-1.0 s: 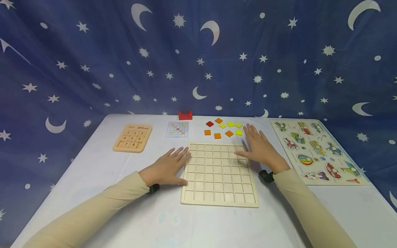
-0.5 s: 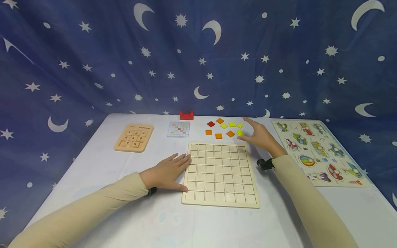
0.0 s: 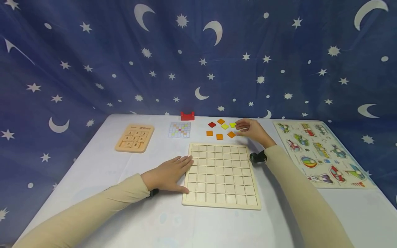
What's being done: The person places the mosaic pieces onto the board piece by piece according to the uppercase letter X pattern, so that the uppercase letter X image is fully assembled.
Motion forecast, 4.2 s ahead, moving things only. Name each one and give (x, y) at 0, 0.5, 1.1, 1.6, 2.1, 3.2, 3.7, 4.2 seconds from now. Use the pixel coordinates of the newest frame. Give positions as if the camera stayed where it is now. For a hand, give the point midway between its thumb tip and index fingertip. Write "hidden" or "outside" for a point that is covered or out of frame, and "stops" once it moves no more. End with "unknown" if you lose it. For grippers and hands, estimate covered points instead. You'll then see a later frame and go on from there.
orange square tile: (231, 134) (231, 134) (231, 134) (230, 135) (229, 135) (229, 134) (225, 135) (216, 142)
right hand: (234, 129) (232, 133) (230, 133) (230, 134) (230, 135) (229, 135) (226, 137) (217, 144)

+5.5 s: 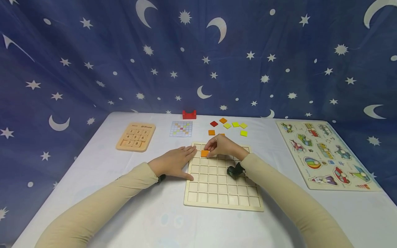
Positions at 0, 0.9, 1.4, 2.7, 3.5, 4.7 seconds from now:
orange square tile: (222, 134) (222, 134) (222, 134) (222, 136) (222, 136) (214, 152)
right hand: (205, 154) (215, 132) (217, 132) (223, 137) (222, 137) (215, 154)

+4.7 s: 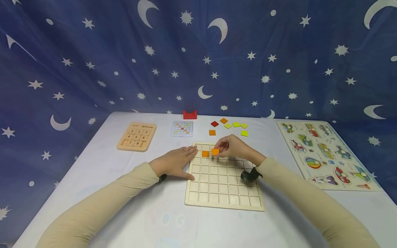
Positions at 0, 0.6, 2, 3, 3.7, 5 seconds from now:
orange square tile: (215, 152) (214, 160) stops
red square tile: (215, 124) (215, 124) (215, 124) (215, 124) (218, 129) (219, 133)
right hand: (215, 154) (214, 161) (215, 162) (215, 124) (219, 129) (219, 133)

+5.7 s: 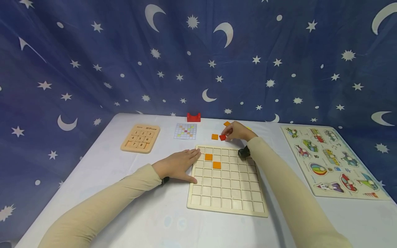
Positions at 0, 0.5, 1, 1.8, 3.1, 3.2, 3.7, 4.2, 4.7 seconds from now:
red square tile: (223, 137) (224, 137) (225, 139) (228, 164) (226, 173) stops
right hand: (223, 138) (225, 138) (226, 142) (229, 166) (228, 175) (228, 175) (227, 175) (229, 169) (244, 143)

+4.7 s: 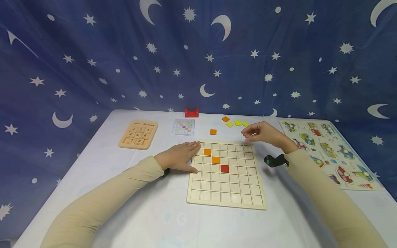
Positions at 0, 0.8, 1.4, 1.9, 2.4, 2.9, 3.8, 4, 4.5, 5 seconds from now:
yellow square tile: (246, 132) (246, 132) (246, 132) (245, 135) (245, 135) (245, 135) (236, 153) (235, 157) (233, 161) (233, 161)
right hand: (243, 138) (245, 129) (245, 131) (244, 133) (245, 136) (244, 137) (237, 156) (235, 159) (234, 163) (234, 162)

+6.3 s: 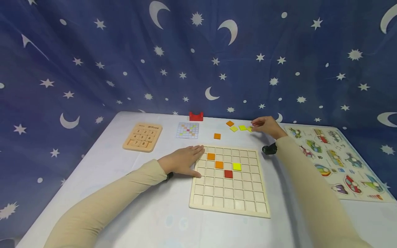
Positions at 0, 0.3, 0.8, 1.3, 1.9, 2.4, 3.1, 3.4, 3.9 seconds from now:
yellow square tile: (250, 129) (250, 129) (250, 130) (254, 133) (254, 132) (251, 133) (247, 150) (244, 155) (244, 157)
right hand: (251, 127) (250, 128) (249, 130) (254, 133) (255, 133) (252, 135) (248, 153) (245, 157) (245, 160)

